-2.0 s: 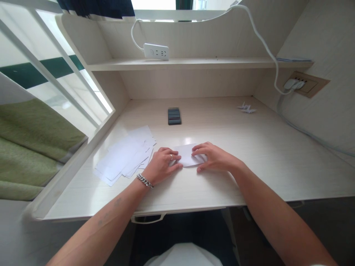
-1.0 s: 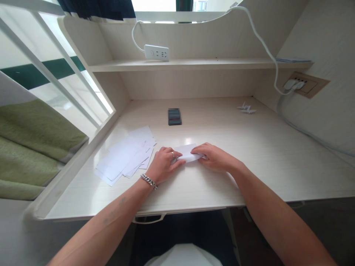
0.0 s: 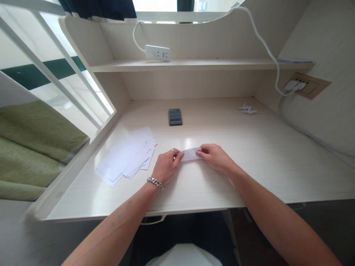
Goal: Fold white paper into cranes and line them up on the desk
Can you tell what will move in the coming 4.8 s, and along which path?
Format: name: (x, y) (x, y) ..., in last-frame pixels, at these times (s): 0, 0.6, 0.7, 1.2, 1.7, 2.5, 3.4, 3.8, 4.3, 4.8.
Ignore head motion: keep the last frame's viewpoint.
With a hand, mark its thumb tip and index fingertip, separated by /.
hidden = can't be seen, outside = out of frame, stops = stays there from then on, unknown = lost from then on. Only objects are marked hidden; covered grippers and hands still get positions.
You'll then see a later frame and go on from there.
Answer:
left hand: (183, 153)/(182, 158) (181, 152)/(177, 150) stops
right hand: (198, 152)/(202, 158) (198, 153)/(199, 151) (198, 153)/(200, 150) (199, 153)/(203, 154) stops

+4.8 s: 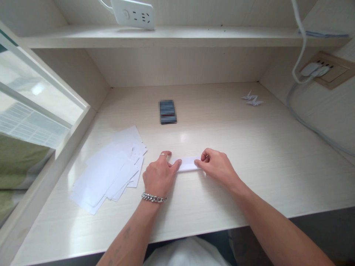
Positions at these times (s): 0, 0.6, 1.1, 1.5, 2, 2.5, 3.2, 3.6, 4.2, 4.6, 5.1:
left hand: (178, 160)/(170, 156) (177, 161)/(173, 161) (184, 164)/(180, 161) (185, 164)/(180, 160) (177, 182)/(180, 171) (187, 187)/(189, 173) (177, 194)/(175, 180) (184, 188)/(182, 177) (176, 175)/(178, 171) (183, 162)/(177, 156) (185, 153)/(181, 141)
right hand: (199, 161)/(203, 163) (198, 161)/(202, 162) (199, 160)/(198, 161) (185, 187)/(184, 171) (184, 189)/(182, 173) (201, 186)/(202, 169) (182, 194)/(186, 177) (196, 188)/(197, 175) (190, 168)/(191, 161) (188, 162)/(191, 158) (188, 154)/(191, 153)

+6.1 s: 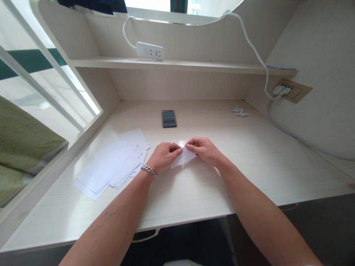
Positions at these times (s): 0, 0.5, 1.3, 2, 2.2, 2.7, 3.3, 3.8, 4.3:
white sheet of origami paper: (184, 157) (183, 150) (180, 152) (186, 153) (184, 155) (176, 152) (185, 150) (179, 155) (175, 150)
left hand: (182, 150)/(182, 154) (175, 145)/(173, 150) (174, 146)/(174, 148) (170, 150)/(170, 154) (171, 146)/(172, 149) (176, 147)/(175, 150) (170, 146)/(170, 149) (175, 149)/(175, 152) (174, 146)/(172, 148)

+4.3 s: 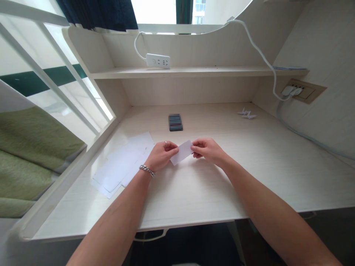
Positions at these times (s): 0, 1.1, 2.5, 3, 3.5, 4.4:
white sheet of origami paper: (181, 152) (181, 160) stops
left hand: (180, 149)/(179, 150) (184, 151)/(185, 153) (186, 154)/(185, 153) (188, 155)/(184, 153) (181, 150)/(185, 148) (185, 151)/(184, 150)
right hand: (190, 149)/(188, 149) (189, 148)/(185, 150) (185, 156)/(186, 153) stops

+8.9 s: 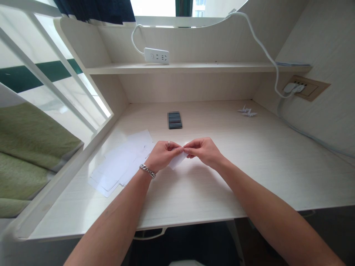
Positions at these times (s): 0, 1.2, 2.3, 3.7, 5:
white sheet of origami paper: (178, 158) (179, 154) (180, 155) (188, 152) (185, 152)
left hand: (185, 149)/(183, 153) (181, 145)/(180, 150) (179, 147)/(178, 152) (175, 151)/(175, 154) (183, 151)/(182, 150)
right hand: (182, 150)/(182, 150) (185, 149)/(186, 152) (187, 151)/(186, 154) (195, 142)/(199, 145) (188, 142)/(187, 145)

